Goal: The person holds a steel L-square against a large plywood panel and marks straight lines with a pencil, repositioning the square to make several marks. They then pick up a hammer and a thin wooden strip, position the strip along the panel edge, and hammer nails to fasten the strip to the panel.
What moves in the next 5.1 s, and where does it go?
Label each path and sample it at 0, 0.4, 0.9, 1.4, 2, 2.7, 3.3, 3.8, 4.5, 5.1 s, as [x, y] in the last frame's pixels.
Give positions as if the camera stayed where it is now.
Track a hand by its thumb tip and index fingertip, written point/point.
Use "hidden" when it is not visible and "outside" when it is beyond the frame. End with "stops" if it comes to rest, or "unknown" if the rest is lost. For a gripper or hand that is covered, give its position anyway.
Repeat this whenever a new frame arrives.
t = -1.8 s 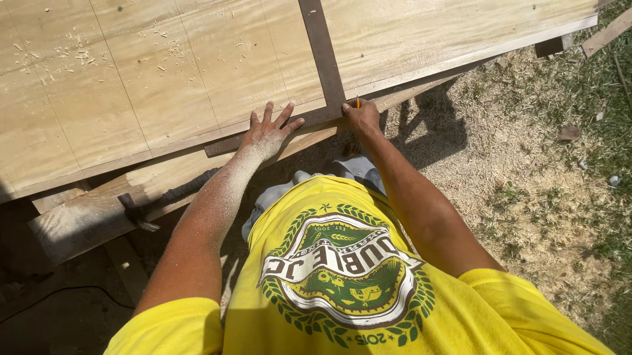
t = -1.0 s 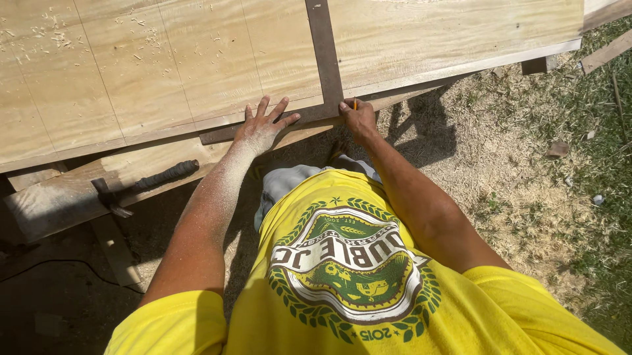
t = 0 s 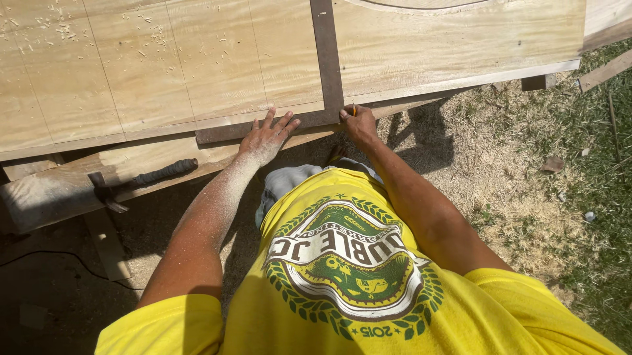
orange pencil: [354, 109] [354, 109] [355, 109] [356, 109] [349, 109] [350, 106] [347, 38] [335, 2] [353, 62] [364, 102]
left hand: [278, 138]/[298, 120] [277, 137]/[297, 120] [274, 136]/[299, 121] [275, 136]/[299, 121] [277, 137]/[300, 120] [271, 136]/[301, 124] [275, 135]/[303, 123] [277, 135]/[303, 123] [278, 131]/[304, 122] [284, 129]/[314, 117]
right hand: [340, 109]/[340, 112] [340, 110]/[341, 112] [341, 110]/[341, 112] [341, 109]/[340, 111] [331, 111]/[345, 118] [332, 109]/[349, 120] [348, 38]/[346, 35] [334, 3]/outside [354, 128]/[357, 124] [349, 104]/[351, 107]

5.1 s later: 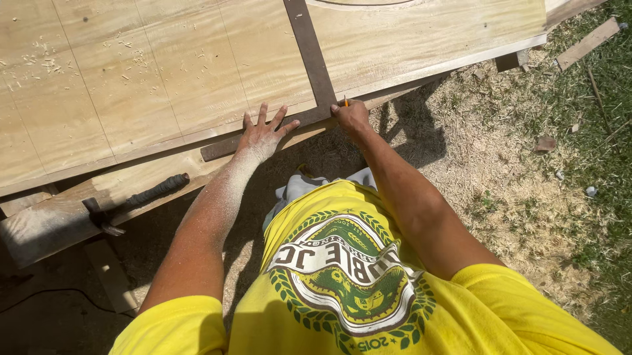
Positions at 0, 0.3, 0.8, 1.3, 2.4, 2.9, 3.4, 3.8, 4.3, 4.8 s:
large dark steel L-square: [319, 79] [371, 67] stops
orange pencil: [346, 102] [394, 91] [396, 93] [398, 92] [400, 90] [400, 90] [396, 89] [398, 89] [397, 91] [404, 63]
left hand: [271, 137]/[299, 121] [312, 122]/[341, 110] [311, 123]/[343, 110] [313, 123]/[345, 110] [314, 122]/[345, 110] [316, 122]/[347, 108] [312, 121]/[346, 108] stops
right hand: [331, 104]/[334, 108] [377, 93]/[378, 96] [381, 93]/[381, 96] [383, 92]/[381, 96] [384, 94]/[383, 104] [384, 92]/[380, 97] [383, 93]/[380, 96] [383, 93]/[381, 96] [382, 93]/[382, 96] [412, 42]/[406, 52]

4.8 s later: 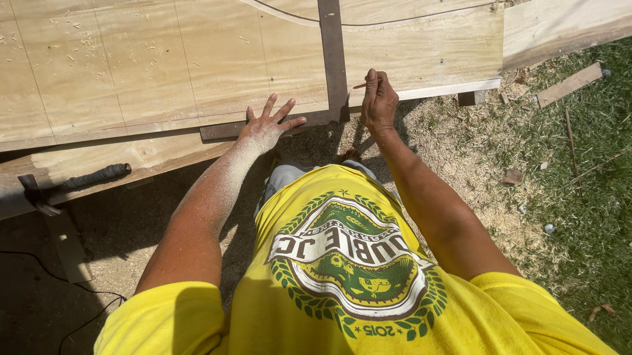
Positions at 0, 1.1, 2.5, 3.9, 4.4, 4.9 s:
large dark steel L-square: [336, 80] [336, 85] [394, 77] stops
orange pencil: [361, 86] [348, 45] [412, 109] [419, 105] [415, 102] [429, 71]
left hand: [269, 129]/[304, 121] [273, 131]/[304, 122] [328, 120]/[359, 112] [324, 124]/[363, 115] [329, 121]/[363, 114] [330, 124]/[365, 115]
right hand: [369, 67]/[365, 74] [350, 47]/[350, 41] [397, 104]/[393, 110] [404, 105]/[401, 107] [402, 103]/[403, 107] [446, 53]/[432, 65]

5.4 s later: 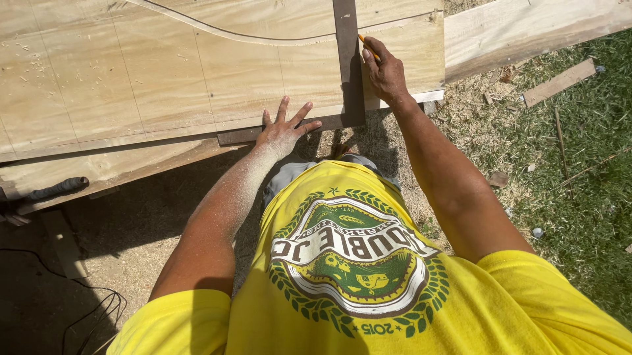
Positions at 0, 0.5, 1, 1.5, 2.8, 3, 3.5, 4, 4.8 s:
large dark steel L-square: [352, 85] [352, 85] [352, 82] [352, 86] [103, 267] [81, 286] [12, 321] outside outside
orange pencil: [368, 47] [370, 74] hidden hidden [128, 262] [106, 278] [28, 303] hidden hidden
left hand: [287, 133]/[321, 123] [284, 133]/[320, 123] [288, 130]/[320, 119] [303, 145]/[294, 131] [186, 294]/[178, 289] [171, 301]/[168, 297] [93, 325]/[104, 322] [73, 335]/[87, 333] outside
right hand: [361, 45]/[362, 31] [369, 78]/[368, 69] [369, 117]/[373, 125] [345, 105]/[348, 116] [129, 283]/[129, 279] [111, 296]/[109, 294] [39, 321]/[48, 316] [20, 333]/[28, 328] outside

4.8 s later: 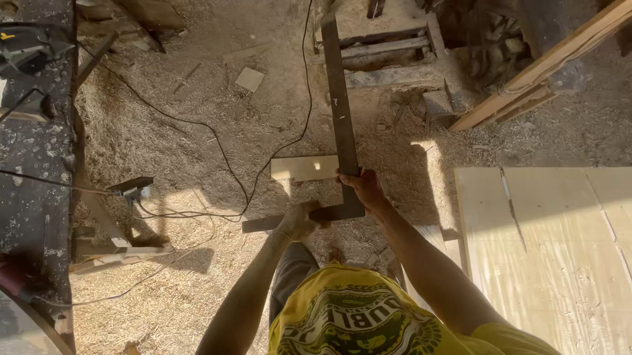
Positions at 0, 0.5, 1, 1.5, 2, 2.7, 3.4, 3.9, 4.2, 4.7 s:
large dark steel L-square: [346, 143] [308, 67] [190, 40] [53, 62] [10, 137] [21, 165] hidden hidden hidden hidden
orange pencil: hidden [326, 89] [217, 49] [77, 55] [35, 123] [55, 128] [192, 15] [267, 16] [302, 6] outside
left hand: [324, 226]/[326, 212] [295, 140]/[290, 130] [217, 102]/[209, 106] [123, 90]/[118, 104] [78, 142]/[79, 159] [68, 165]/[59, 170] [171, 43]/[172, 39] [245, 19]/[250, 17] outside outside
right hand: [342, 177]/[338, 174] [308, 95]/[305, 96] [203, 62]/[202, 66] [77, 72]/[86, 77] [37, 139]/[48, 139] [51, 134]/[64, 133] [188, 21]/[190, 24] [260, 15]/[264, 25] [292, 3]/[295, 10] outside

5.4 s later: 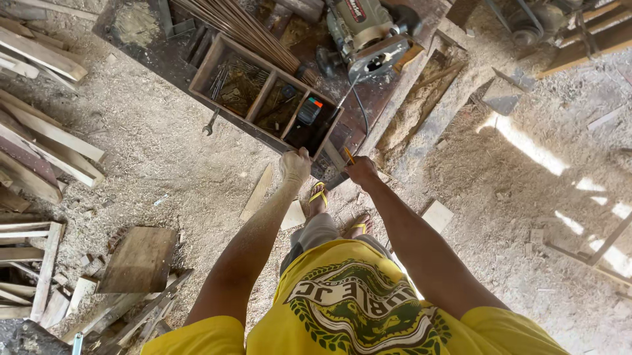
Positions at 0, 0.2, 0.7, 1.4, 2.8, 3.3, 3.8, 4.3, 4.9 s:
orange pencil: [349, 155] [366, 167] [458, 203] [511, 245] outside outside outside outside outside
small try square with silver blade: [335, 156] [347, 166] [441, 175] [565, 222] outside outside outside outside outside
left hand: [305, 142]/[309, 160] [303, 137]/[304, 154] [437, 170]/[436, 174] [562, 225]/[555, 228] outside outside outside outside outside
right hand: [340, 166]/[344, 165] [357, 179]/[360, 178] [437, 210]/[436, 210] [493, 246]/[490, 241] outside outside outside outside outside

